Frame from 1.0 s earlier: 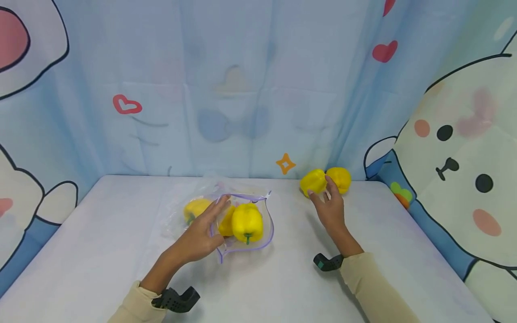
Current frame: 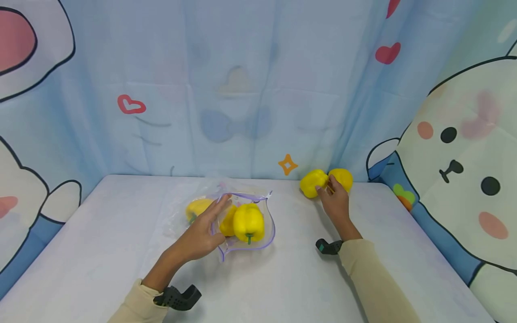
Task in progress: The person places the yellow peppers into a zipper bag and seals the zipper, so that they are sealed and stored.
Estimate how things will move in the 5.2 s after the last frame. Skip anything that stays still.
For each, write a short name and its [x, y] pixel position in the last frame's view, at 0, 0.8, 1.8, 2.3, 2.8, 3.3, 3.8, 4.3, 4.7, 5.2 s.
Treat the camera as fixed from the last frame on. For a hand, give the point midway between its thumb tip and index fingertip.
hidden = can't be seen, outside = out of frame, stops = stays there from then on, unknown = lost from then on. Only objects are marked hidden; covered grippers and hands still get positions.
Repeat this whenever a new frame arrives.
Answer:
yellow bell pepper: [313, 184] [312, 183] [310, 191] [307, 189] [296, 205] [279, 226] [273, 226] [261, 224] [256, 222] [244, 228]
right hand: [338, 179] [332, 180] [331, 184] [329, 181] [318, 195] [299, 216] [293, 217] [281, 217] [275, 219] [265, 224]

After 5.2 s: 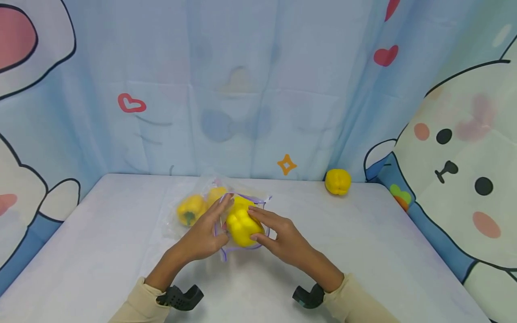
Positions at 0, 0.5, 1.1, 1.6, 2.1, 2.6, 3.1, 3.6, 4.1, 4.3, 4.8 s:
yellow bell pepper: [245, 226] [239, 227] [233, 232] [234, 229] [233, 222] stops
right hand: [266, 222] [255, 221] [247, 221] [253, 221] [254, 216] [264, 213] [292, 197] [323, 188] [343, 181] [351, 177] [355, 177]

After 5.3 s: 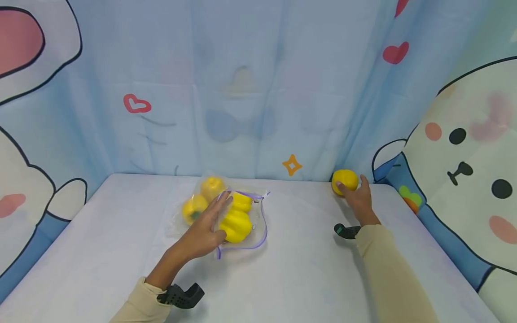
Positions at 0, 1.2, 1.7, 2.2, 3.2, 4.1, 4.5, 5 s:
yellow bell pepper: [345, 182] [344, 184] [340, 184] [328, 185] [303, 193] [292, 211] [279, 223] [262, 230]
right hand: [363, 178] [364, 182] [360, 180] [349, 180] [326, 188] [317, 207] [303, 218] [285, 224]

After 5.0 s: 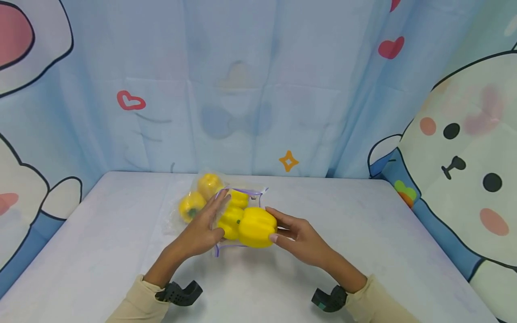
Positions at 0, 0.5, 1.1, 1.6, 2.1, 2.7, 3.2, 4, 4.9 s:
yellow bell pepper: [258, 227] [250, 223] [247, 218] [248, 205] [240, 205] [237, 199] [233, 196] [237, 201] [237, 201]
right hand: [281, 220] [275, 217] [270, 214] [272, 205] [264, 203] [259, 198] [258, 195] [268, 185] [270, 184]

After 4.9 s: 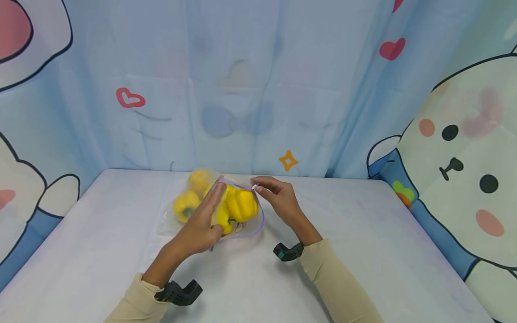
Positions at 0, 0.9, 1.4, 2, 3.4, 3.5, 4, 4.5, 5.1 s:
clear zipper bag with purple seal: [214, 206] [220, 212] [222, 203] [232, 195] [242, 220] [242, 220] [243, 218] [244, 219] [245, 222]
yellow bell pepper: [243, 205] [248, 218] [242, 207] [244, 195] [256, 201] [256, 202] [258, 202] hidden hidden
yellow bell pepper: [201, 182] [207, 183] [214, 182] hidden hidden hidden hidden hidden hidden
left hand: [237, 201] [246, 238] [235, 211] [218, 188] [213, 171] [212, 172] [202, 151] [293, 179] [312, 169]
right hand: [270, 183] [281, 178] [287, 175] [299, 166] [307, 175] stops

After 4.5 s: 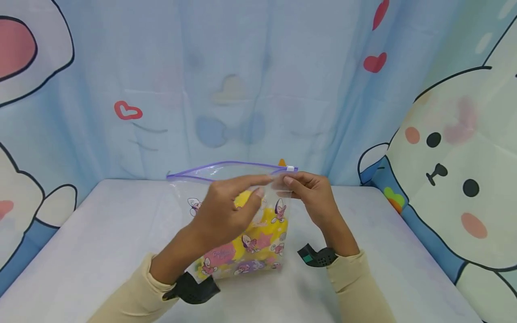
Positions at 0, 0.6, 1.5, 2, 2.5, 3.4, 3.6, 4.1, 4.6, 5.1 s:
clear zipper bag with purple seal: [237, 224] [237, 227] [235, 227] [236, 227] [244, 224] [252, 218] stops
yellow bell pepper: hidden hidden hidden hidden [255, 206] [258, 201] [259, 200] [259, 199] [256, 193] hidden
left hand: [280, 183] [299, 175] [298, 176] [294, 173] [273, 173] [233, 176] [225, 177] [212, 166] [241, 201] [239, 204]
right hand: [296, 179] [297, 181] [292, 183] [296, 177] [308, 171] [316, 170] [316, 170] [317, 169] [308, 176] [290, 201]

